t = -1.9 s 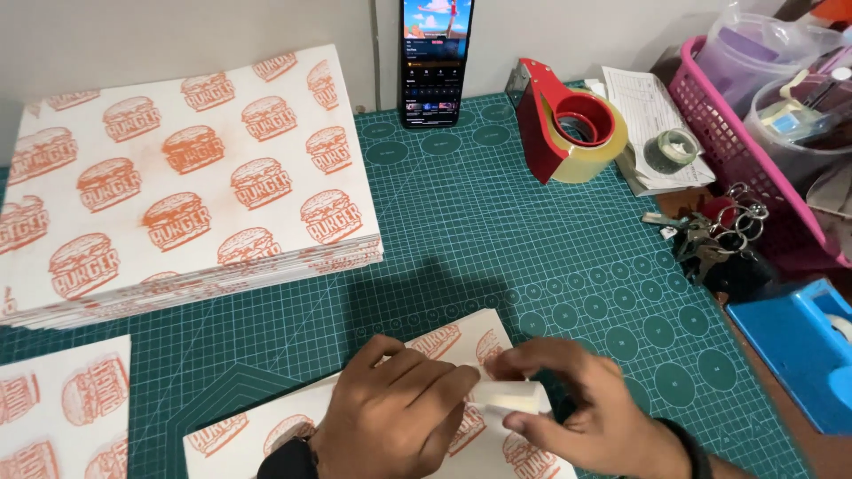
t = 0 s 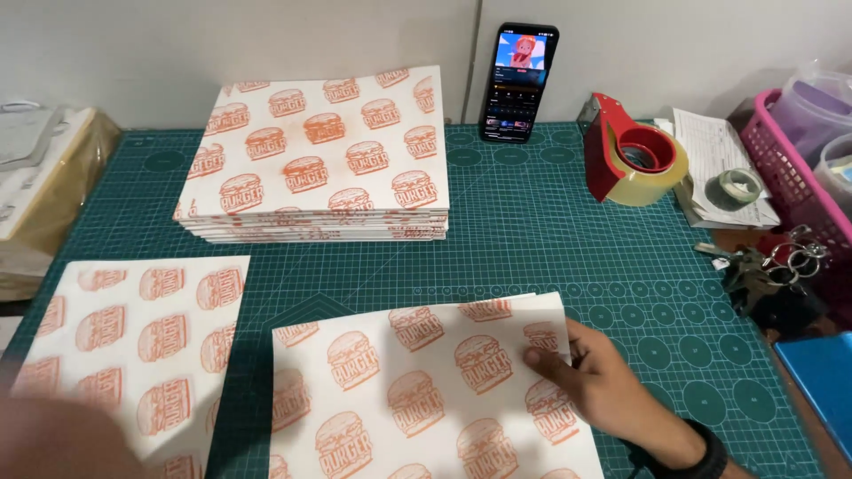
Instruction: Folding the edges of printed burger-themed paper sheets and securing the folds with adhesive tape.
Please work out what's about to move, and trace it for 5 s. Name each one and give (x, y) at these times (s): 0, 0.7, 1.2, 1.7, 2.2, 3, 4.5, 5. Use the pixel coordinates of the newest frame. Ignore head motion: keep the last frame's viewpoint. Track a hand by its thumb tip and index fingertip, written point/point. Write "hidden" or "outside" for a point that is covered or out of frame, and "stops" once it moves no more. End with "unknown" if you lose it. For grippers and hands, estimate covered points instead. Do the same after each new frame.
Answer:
bundle of burger-print paper sheets: (429, 406) (452, 407) (64, 351) (61, 383) (128, 401) (130, 401) (164, 377) (135, 402)
left hand: (252, 462)/(236, 413) (393, 355)/(364, 371) outside outside (25, 385)/(41, 392) (70, 408)/(12, 404) (72, 382)/(53, 393) (77, 390)/(18, 398)
right hand: (526, 355)/(504, 338) (583, 354)/(572, 326) (626, 242)/(601, 266) (640, 276)/(609, 254) (625, 279)/(599, 278) (585, 296)/(568, 299) (599, 303)/(581, 297) unknown

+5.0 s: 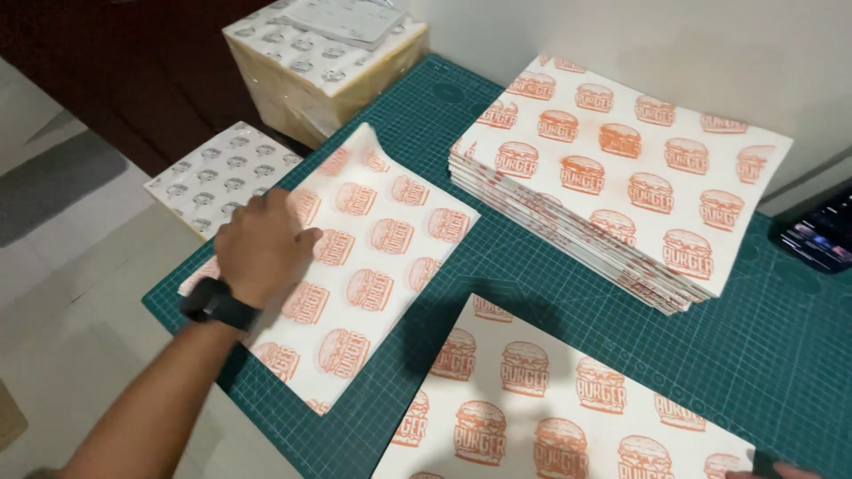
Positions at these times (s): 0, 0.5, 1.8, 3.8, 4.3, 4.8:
bundle of burger-print paper sheets: (339, 266) (341, 264) (341, 263) hidden hidden (713, 394)

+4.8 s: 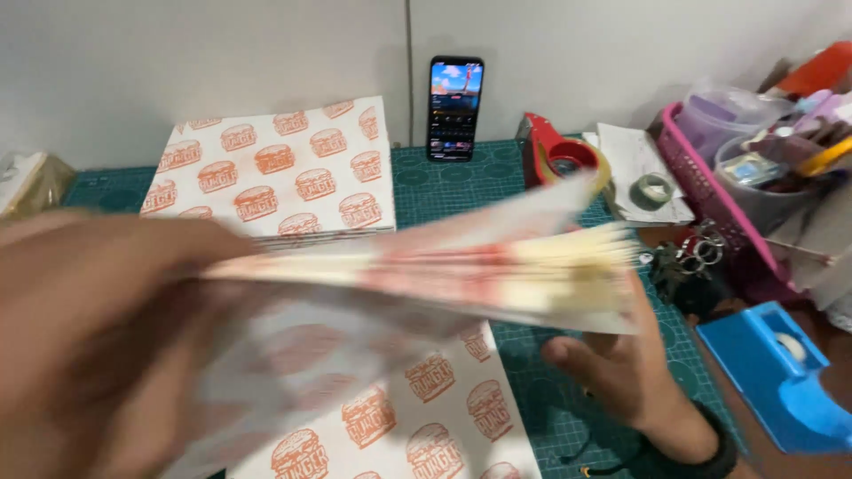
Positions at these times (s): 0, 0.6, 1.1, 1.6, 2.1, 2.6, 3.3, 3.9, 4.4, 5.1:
bundle of burger-print paper sheets: (399, 299) (735, 342) (817, 308) (718, 278) (683, 273) (669, 280) (671, 274) (652, 279) (661, 275) (677, 270)
right hand: (553, 345)/(570, 275) (805, 364)/(791, 314) outside (827, 400)/(815, 390) (797, 373)/(830, 346) (790, 376)/(837, 362) (770, 372)/(813, 365) (747, 376)/(758, 363) (761, 384)/(806, 358) (768, 370)/(805, 351)

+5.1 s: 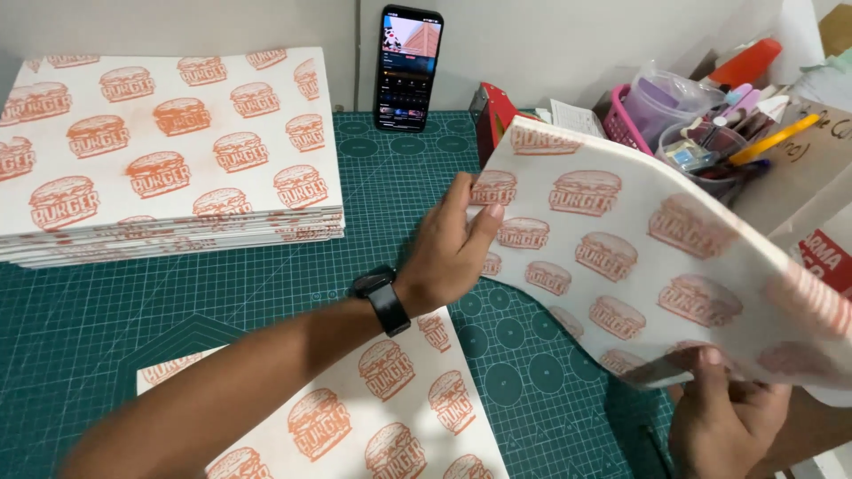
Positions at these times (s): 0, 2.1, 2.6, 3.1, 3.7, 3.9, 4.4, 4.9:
bundle of burger-print paper sheets: (639, 259) hidden hidden (341, 101) (200, 122) (193, 122) (166, 121) (173, 119)

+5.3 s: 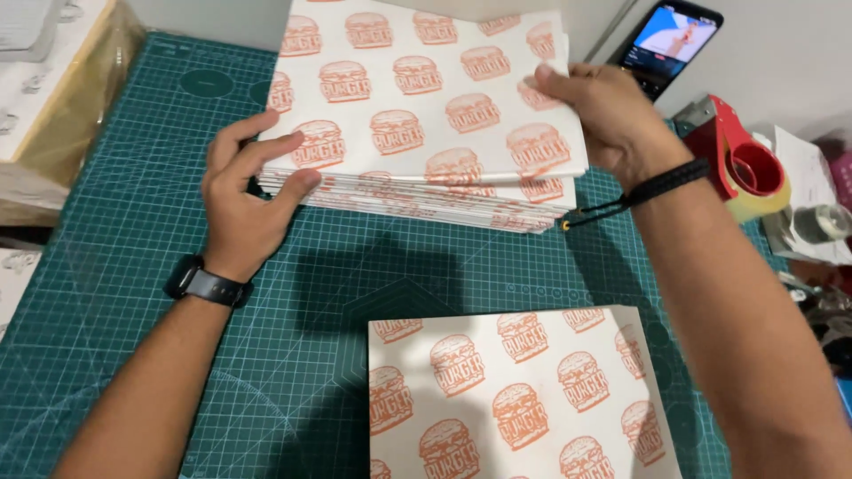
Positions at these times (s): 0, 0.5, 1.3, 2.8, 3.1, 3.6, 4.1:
bundle of burger-print paper sheets: (419, 90) (413, 96) (412, 100) (449, 98) stops
stack of burger-print paper sheets: (519, 406) (519, 406) (519, 406) (560, 371) stops
left hand: (316, 171)/(297, 139) (317, 170)/(272, 111) (316, 171)/(269, 115) (609, 328)/(600, 316) (579, 332)/(590, 333) (603, 332)/(602, 335) (606, 333)/(611, 330)
right hand: (535, 81)/(530, 86) (477, 201)/(495, 171) (482, 199)/(496, 179) (663, 349)/(688, 331) (637, 340)/(679, 304) (647, 335)/(686, 299) (647, 333)/(687, 301)

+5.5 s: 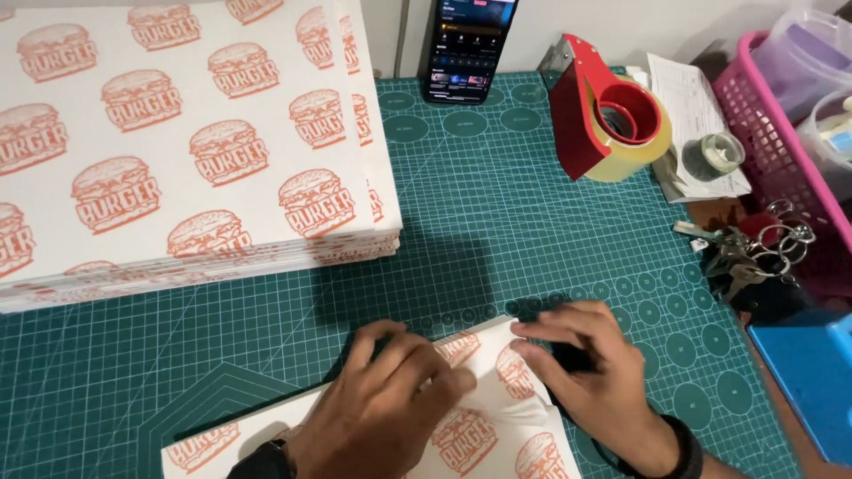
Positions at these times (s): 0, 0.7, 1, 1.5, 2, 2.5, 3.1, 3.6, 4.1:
stack of burger-print paper sheets: (433, 432) (432, 431) (435, 440) (430, 444) (427, 448) (428, 450) (431, 445) stops
left hand: (437, 386)/(466, 381) (442, 388)/(451, 390) (444, 389)/(452, 394) (446, 376)/(446, 397) (445, 377)/(455, 395) stops
right hand: (524, 356)/(540, 325) (524, 358)/(546, 328) (530, 370)/(562, 340) (536, 375)/(576, 342) (515, 363)/(542, 332) (515, 366)/(536, 337) (537, 380)/(568, 363) (538, 370)/(566, 355) (530, 364)/(547, 342)

